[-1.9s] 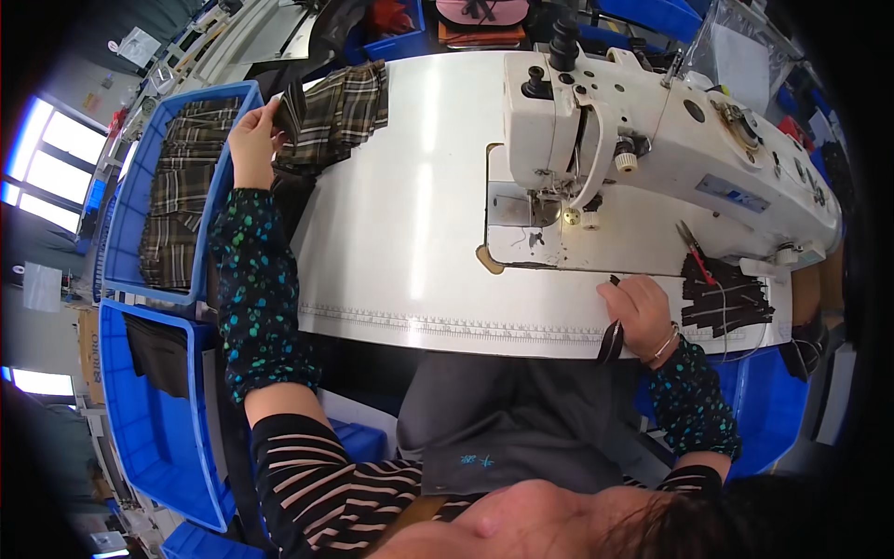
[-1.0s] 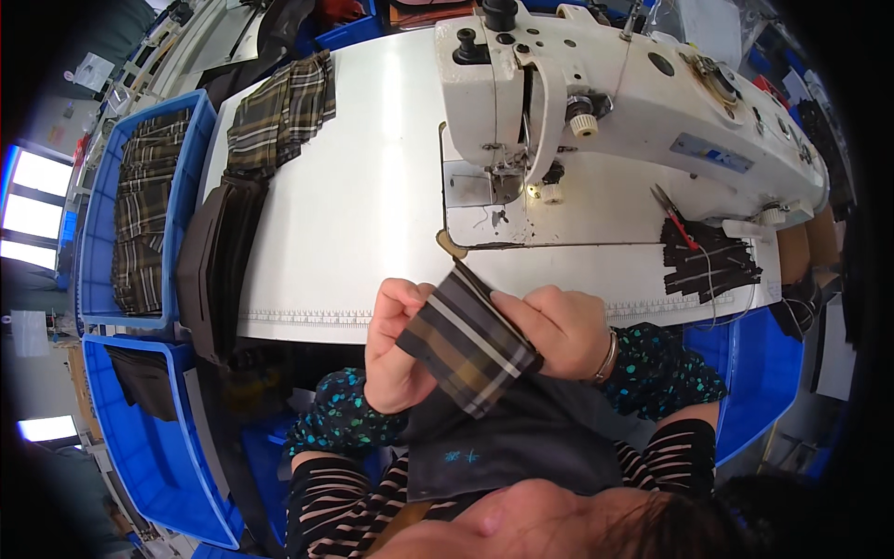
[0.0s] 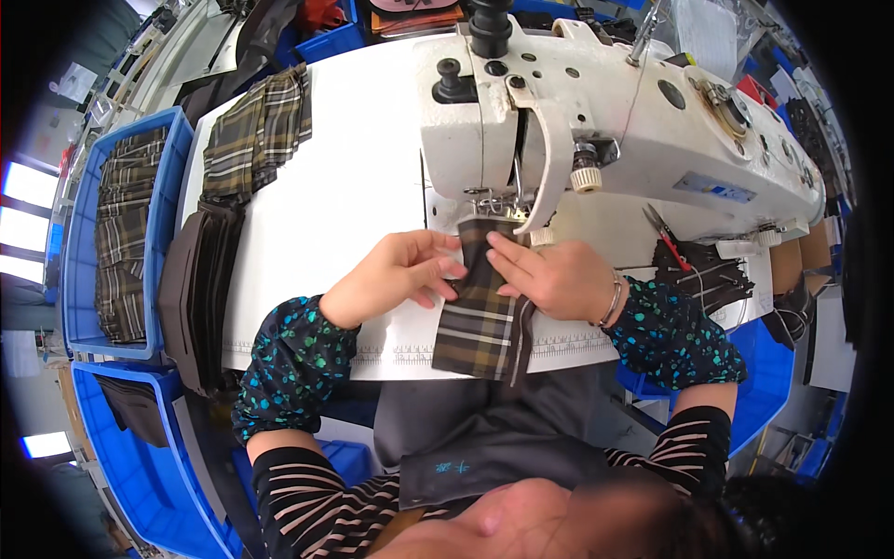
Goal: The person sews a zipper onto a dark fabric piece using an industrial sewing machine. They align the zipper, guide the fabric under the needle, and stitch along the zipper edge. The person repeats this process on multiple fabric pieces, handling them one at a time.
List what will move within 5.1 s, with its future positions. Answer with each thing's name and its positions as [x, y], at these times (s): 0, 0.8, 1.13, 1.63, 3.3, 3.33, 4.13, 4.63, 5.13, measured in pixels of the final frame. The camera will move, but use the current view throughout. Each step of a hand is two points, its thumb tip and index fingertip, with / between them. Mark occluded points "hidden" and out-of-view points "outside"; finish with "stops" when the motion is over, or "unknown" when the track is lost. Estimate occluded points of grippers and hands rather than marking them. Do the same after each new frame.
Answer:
plaid fabric piece: [483, 299] [483, 304] [478, 306] [481, 306] [494, 276] [486, 275] [502, 277] [505, 293] [503, 292]
dark zipper with metal teeth: [522, 335] [524, 339] [517, 338] [518, 340] [528, 396] [524, 382] [498, 294] [495, 295] [492, 290]
left hand: [447, 260]/[453, 253] [460, 275]/[475, 239] [457, 276]/[469, 242] [460, 279]/[477, 237] [485, 312]/[476, 237] [485, 313]/[477, 237] [489, 319]/[472, 233] [490, 335]/[472, 246] [490, 325]/[468, 234]
right hand: [503, 294]/[497, 255] [504, 294]/[489, 257] [508, 273]/[491, 254] [510, 267]/[504, 252] [504, 354]/[510, 326] [501, 335]/[508, 308] [508, 299]/[485, 275] [517, 297]/[495, 240] [509, 286]/[495, 242]

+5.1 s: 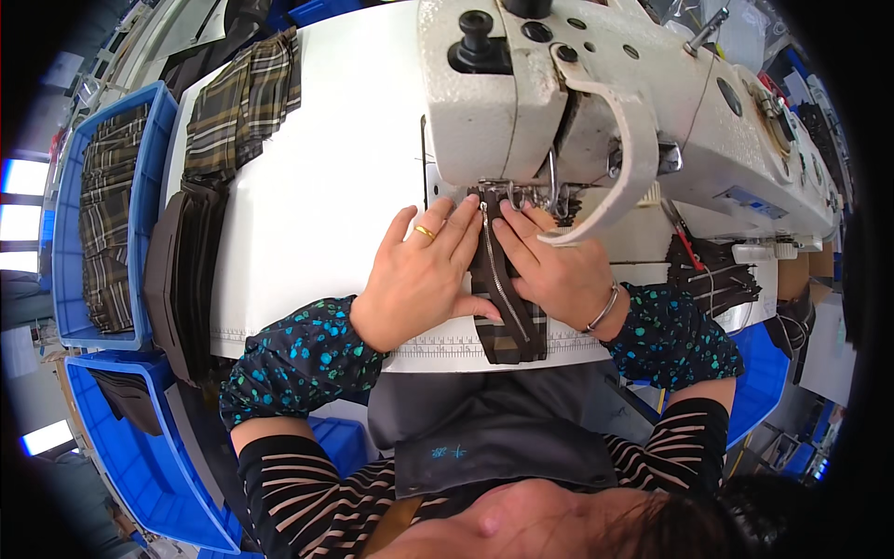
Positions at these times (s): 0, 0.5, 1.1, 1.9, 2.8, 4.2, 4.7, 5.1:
plaid fabric piece: [508, 279] [515, 282] [520, 245] [527, 267] [527, 271] [519, 278] stops
left hand: [492, 314]/[473, 215] [497, 314]/[485, 217] [495, 323]/[484, 230] [475, 351]/[487, 339] [481, 363]/[490, 354] [490, 290]/[485, 214] [497, 291]/[489, 211] [498, 292]/[489, 209]
right hand: [514, 273]/[502, 225] [522, 274]/[513, 227] [526, 299]/[511, 275] [505, 367]/[510, 347] [511, 363]/[513, 358] [493, 316]/[496, 230] [494, 324]/[497, 227] [491, 335]/[493, 229]

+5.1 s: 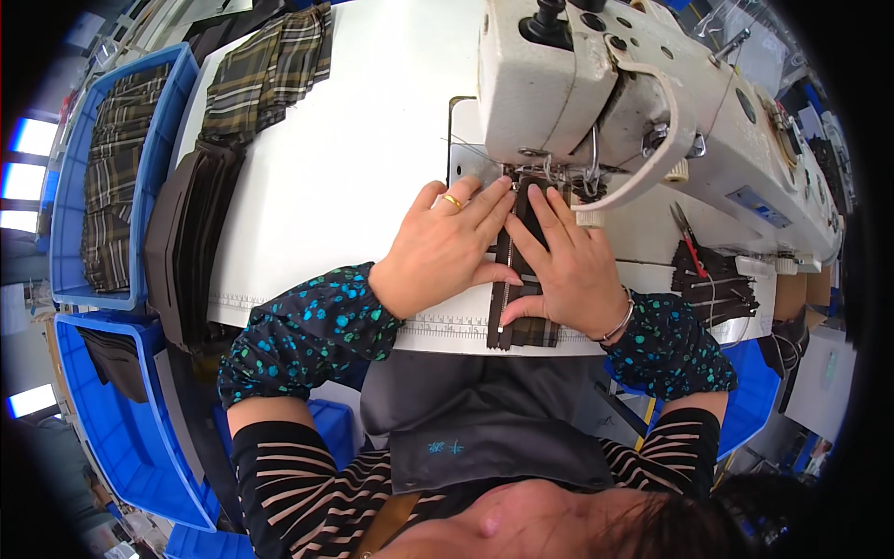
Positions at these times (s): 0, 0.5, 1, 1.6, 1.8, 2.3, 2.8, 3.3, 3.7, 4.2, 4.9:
plaid fabric piece: [528, 268] [530, 277] [529, 280] [530, 269] [539, 239] [533, 243] [532, 244] [537, 319] [539, 324] stops
dark zipper with metal teeth: [506, 257] [506, 260] [506, 261] [512, 255] [511, 250] [510, 245] [508, 252] [499, 267] [503, 274] stops
dark fabric panel with slit: hidden hidden hidden hidden hidden [171, 236] [155, 231] [454, 314] [455, 302] stops
left hand: [508, 278]/[507, 196] [507, 282]/[502, 200] [507, 279]/[505, 197] [509, 274]/[509, 195] [488, 268]/[485, 194] [173, 239]/[169, 230] [149, 249]/[144, 225] [503, 259]/[510, 230] [500, 205]/[478, 197] [488, 224]/[500, 191] [485, 232]/[507, 188]
right hand: [498, 321]/[510, 215] [505, 328]/[506, 223] [507, 333]/[508, 224] [511, 302]/[516, 223] [513, 301]/[515, 228] [511, 295]/[514, 228] [508, 295]/[512, 230] [521, 288]/[515, 243] [517, 283]/[510, 238] [522, 281]/[511, 242] [520, 281]/[518, 245]

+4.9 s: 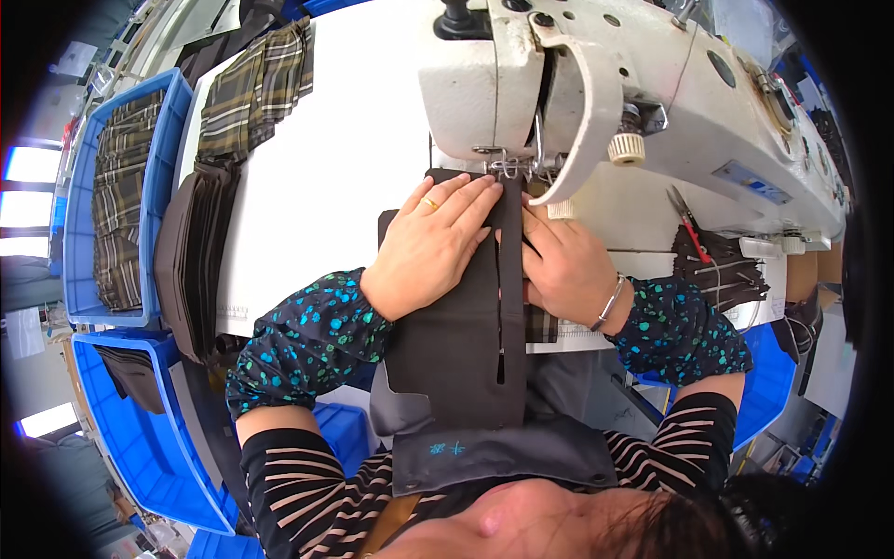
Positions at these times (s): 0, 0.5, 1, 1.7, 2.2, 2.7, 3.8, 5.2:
plaid fabric piece: [541, 321] [542, 323] [537, 320] [535, 318] [535, 319] [536, 299] [543, 298] [538, 263]
dark zipper with metal teeth: [499, 273] [500, 267] [498, 261] [504, 259] [503, 260] [502, 259] [500, 253] [497, 246]
dark fabric panel with slit: [455, 302] [456, 281] [453, 267] [455, 266] [457, 265] [457, 262] [456, 260] [453, 249]
left hand: [477, 231]/[495, 185] [479, 202]/[482, 173] [472, 225]/[472, 188] unknown
right hand: [516, 278]/[512, 242] [509, 287]/[504, 224] [512, 287]/[503, 225] [510, 288]/[504, 223] [515, 279]/[508, 227] [519, 255]/[513, 197] [508, 261]/[511, 196] [535, 346]/[535, 321]

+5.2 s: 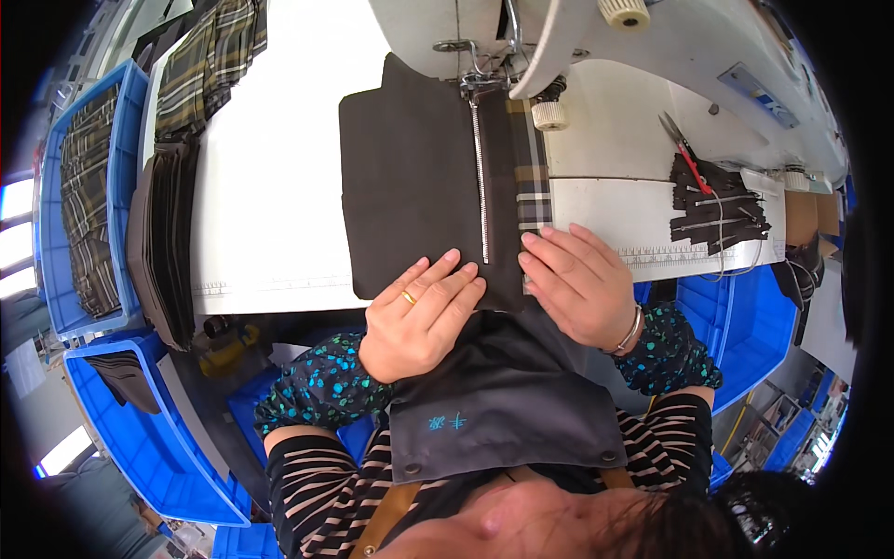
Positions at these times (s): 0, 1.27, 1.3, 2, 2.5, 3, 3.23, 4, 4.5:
left hand: [461, 300]/[474, 281] [453, 305]/[478, 274] [454, 306]/[481, 274] [470, 307]/[487, 272] [473, 305]/[487, 269] [501, 325]/[491, 275] [493, 321]/[490, 273] [473, 225]/[481, 170] [470, 200]/[466, 134]
right hand: [532, 287]/[530, 260] [526, 298]/[529, 298] [527, 299]/[530, 298] [520, 303]/[534, 306] [515, 302]/[534, 306] [532, 291]/[535, 274] [510, 267]/[495, 238] stops

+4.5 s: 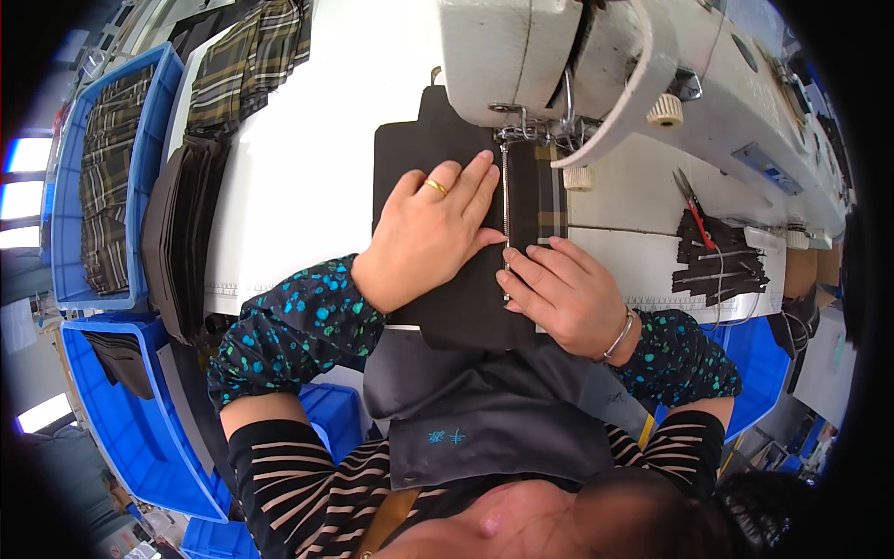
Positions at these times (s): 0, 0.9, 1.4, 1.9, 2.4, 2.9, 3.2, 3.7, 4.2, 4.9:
left hand: [488, 236]/[492, 173] [490, 227]/[474, 111] [496, 212]/[463, 115] [499, 242]/[495, 154] [505, 248]/[498, 158] [511, 243]/[502, 157] [517, 242]/[503, 157] [514, 242]/[502, 156] [512, 241]/[500, 156] [499, 241]/[490, 157]

